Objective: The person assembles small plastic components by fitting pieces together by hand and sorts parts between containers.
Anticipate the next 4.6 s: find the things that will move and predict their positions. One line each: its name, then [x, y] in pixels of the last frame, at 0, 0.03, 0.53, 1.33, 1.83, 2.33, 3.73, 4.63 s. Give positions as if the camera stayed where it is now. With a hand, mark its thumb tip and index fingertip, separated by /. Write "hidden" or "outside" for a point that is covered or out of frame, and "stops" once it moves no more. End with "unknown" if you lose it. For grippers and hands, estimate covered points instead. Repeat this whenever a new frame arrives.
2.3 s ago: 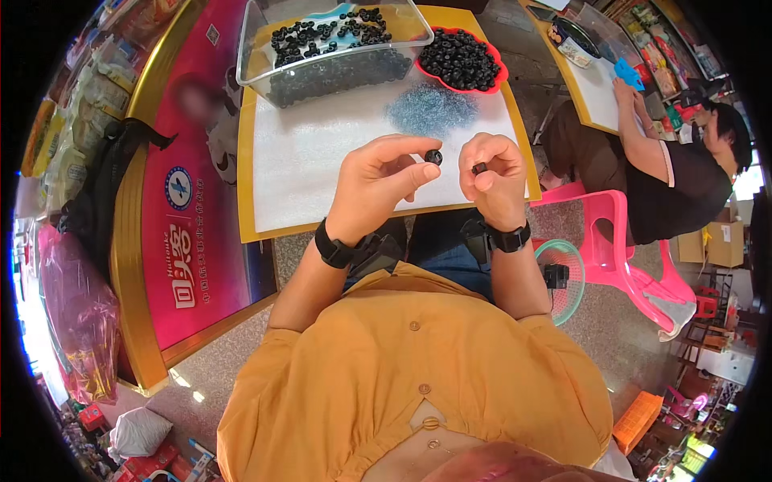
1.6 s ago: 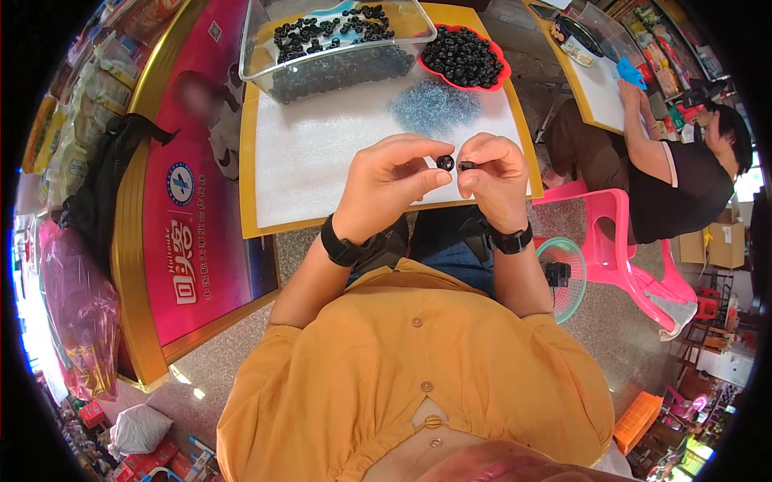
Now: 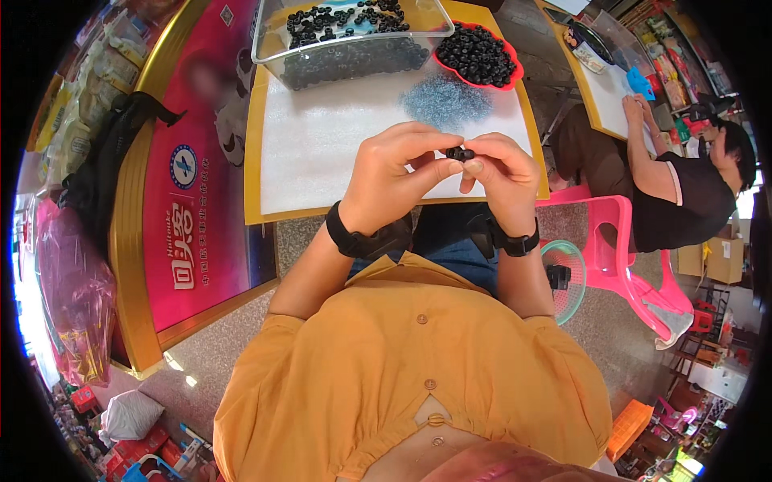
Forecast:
small black plastic wheel: [468, 154] [469, 154] [476, 150] [493, 159] [491, 159] [498, 164] [495, 143] [470, 155]
right hand: [466, 166]/[465, 146] [466, 165]/[466, 145] [479, 156]/[473, 139] [489, 169]/[496, 149] [486, 170]/[496, 151] [491, 175]/[500, 153] [505, 148]/[494, 127] [473, 161]/[471, 143]

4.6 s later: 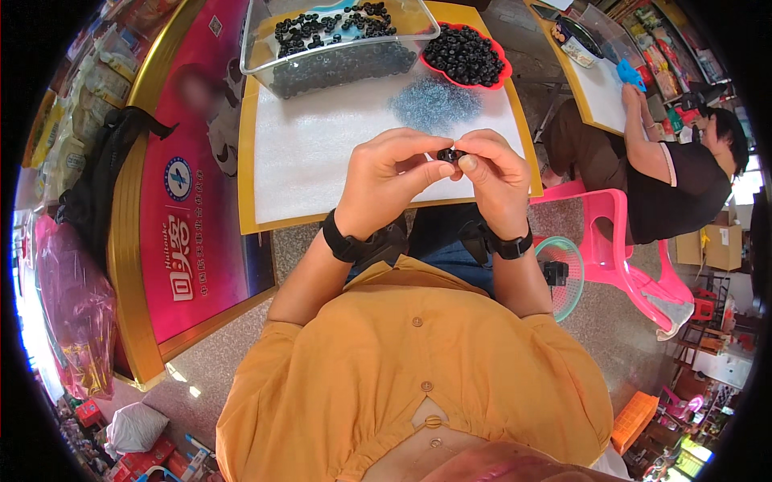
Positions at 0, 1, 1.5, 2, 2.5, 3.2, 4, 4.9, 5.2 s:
small black plastic wheel: [445, 155] [443, 156] [446, 163] [445, 168] [454, 167] [452, 171] hidden hidden hidden
small black plastic wheel: [460, 157] [454, 157] [456, 163] [454, 170] [464, 169] [461, 173] hidden hidden hidden
left hand: [445, 169]/[448, 143] [444, 168]/[448, 144] [445, 172]/[451, 147] [450, 181]/[454, 156] [451, 179]/[459, 155] [453, 184]/[461, 159] [407, 132]/[409, 121] [399, 128]/[399, 124] [399, 126]/[400, 124]
right hand: [463, 162]/[459, 144] [466, 157]/[453, 144] [466, 154]/[435, 148] [459, 156]/[437, 161] [480, 160]/[439, 163] [470, 162]/[446, 173] [475, 59]/[484, 46] [347, 78]/[346, 57] [359, 69]/[349, 66]

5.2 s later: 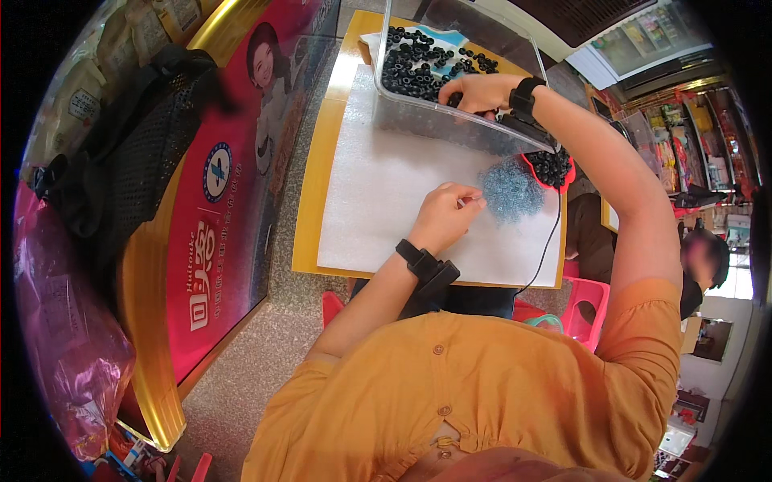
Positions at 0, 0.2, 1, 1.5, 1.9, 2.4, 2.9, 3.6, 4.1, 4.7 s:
handful of black plastic wheels: [457, 99] [492, 70] [437, 164] [458, 184] stops
left hand: [481, 202]/[477, 196] [480, 199]/[479, 197] [423, 156]/[421, 137] [407, 149]/[410, 134] [447, 160]/[434, 136] [445, 155]/[440, 139] [422, 146]/[427, 135] [426, 151]/[427, 138] [446, 163]/[428, 129] [451, 163]/[441, 132]
right hand: [460, 126]/[443, 111] [485, 84]/[474, 70] [436, 178]/[428, 154] [479, 274]/[468, 268] [441, 297]/[442, 293] [441, 298]/[441, 295] [540, 252]/[540, 245] [494, 192]/[491, 172] [452, 61]/[465, 53] [433, 110]/[425, 99]

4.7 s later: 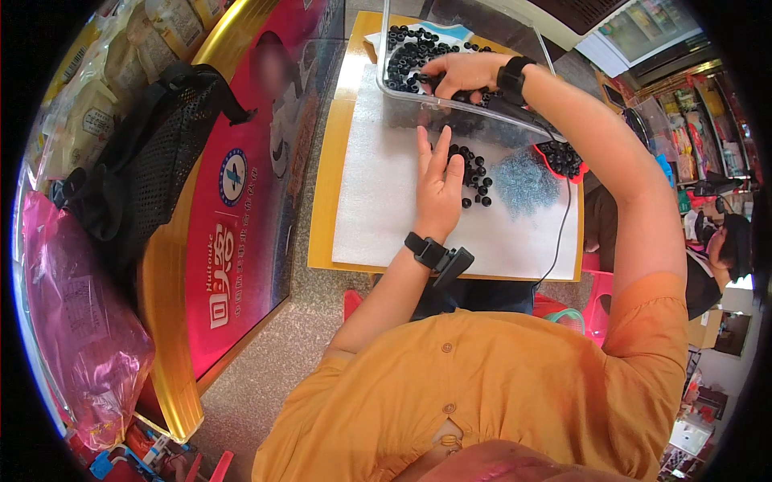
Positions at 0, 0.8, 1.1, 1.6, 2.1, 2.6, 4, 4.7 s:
handful of black plastic wheels: [456, 89] [516, 146] [472, 160] [474, 175] hidden hidden hidden hidden
small black plastic wheel: hidden hidden hidden hidden [480, 197] [510, 208] [515, 208] [525, 233]
tiny metal axle pin: hidden hidden hidden hidden hidden hidden [528, 215] [531, 235]
left hand: [461, 158]/[449, 128] [504, 215]/[463, 134] [477, 172]/[437, 127] [462, 159]/[450, 133] [472, 164]/[474, 155] [494, 192]/[501, 179] [514, 219]/[520, 199] [522, 239]/[531, 222]
right hand: [440, 106]/[432, 96] [506, 167]/[496, 149] [470, 176]/[466, 160] [480, 175]/[470, 148] [483, 206]/[477, 191] [517, 210]/[502, 203] [531, 221]/[531, 215] [538, 239]/[534, 231]

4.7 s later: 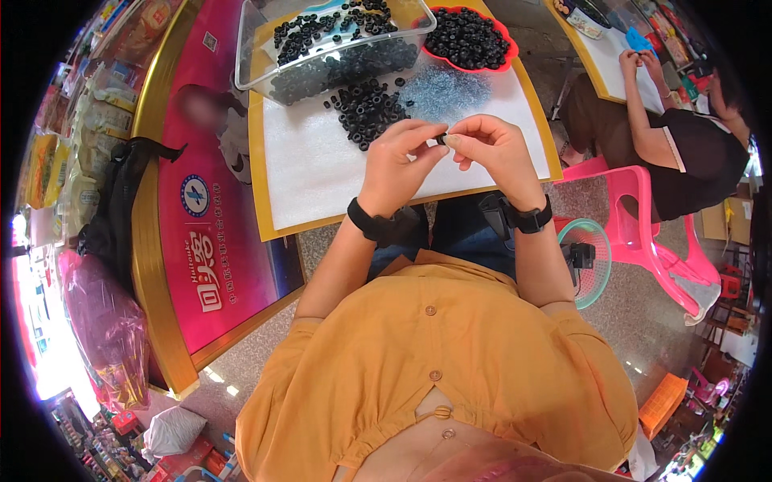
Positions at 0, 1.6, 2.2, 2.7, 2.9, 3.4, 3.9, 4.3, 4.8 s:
small black plastic wheel: [442, 139] [385, 104] [429, 129] [434, 137] [437, 136] [445, 141] stops
small black plastic wheel: hidden [410, 99] [443, 113] [457, 124] [460, 127] [461, 134] [460, 140] stops
tiny metal axle pin: [446, 137] [385, 104] [429, 129] [437, 137] [439, 136] [450, 139] hidden hidden hidden
left hand: [443, 147]/[443, 125] [389, 113]/[385, 94] [431, 143]/[436, 118] [431, 147]/[441, 124] [436, 148]/[443, 122] [448, 155]/[450, 126] stops
right hand: [453, 138]/[451, 133] [417, 101]/[416, 94] [446, 118]/[440, 102] [456, 135]/[455, 109] [459, 137]/[461, 120] [459, 145]/[463, 126] [462, 151]/[463, 133] stops

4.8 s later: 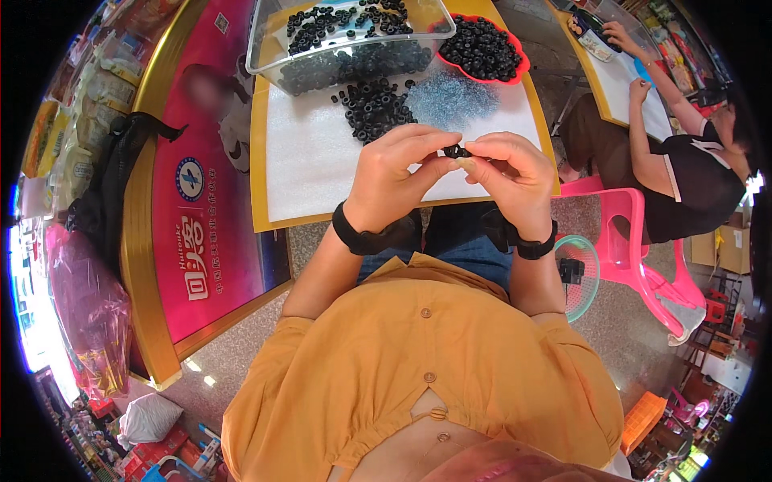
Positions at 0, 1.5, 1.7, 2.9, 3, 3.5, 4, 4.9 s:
small black plastic wheel: [451, 151] [456, 169] [454, 171] [450, 166] [450, 164] [449, 151] hidden hidden
small black plastic wheel: [464, 152] [465, 170] [462, 173] [456, 168] [456, 165] [457, 152] hidden hidden
left hand: [454, 161]/[456, 137] [457, 186]/[465, 160] [457, 188]/[464, 163] [451, 181]/[460, 159] [451, 180]/[461, 156] [454, 162]/[461, 138] [424, 133]/[431, 118] [408, 131]/[414, 126]
right hand: [468, 165]/[470, 146] [470, 169]/[454, 168] [467, 168]/[453, 170] [463, 162]/[450, 165] [460, 160]/[451, 165] [464, 145]/[452, 151] [495, 44]/[505, 40] [460, 150]/[458, 138]

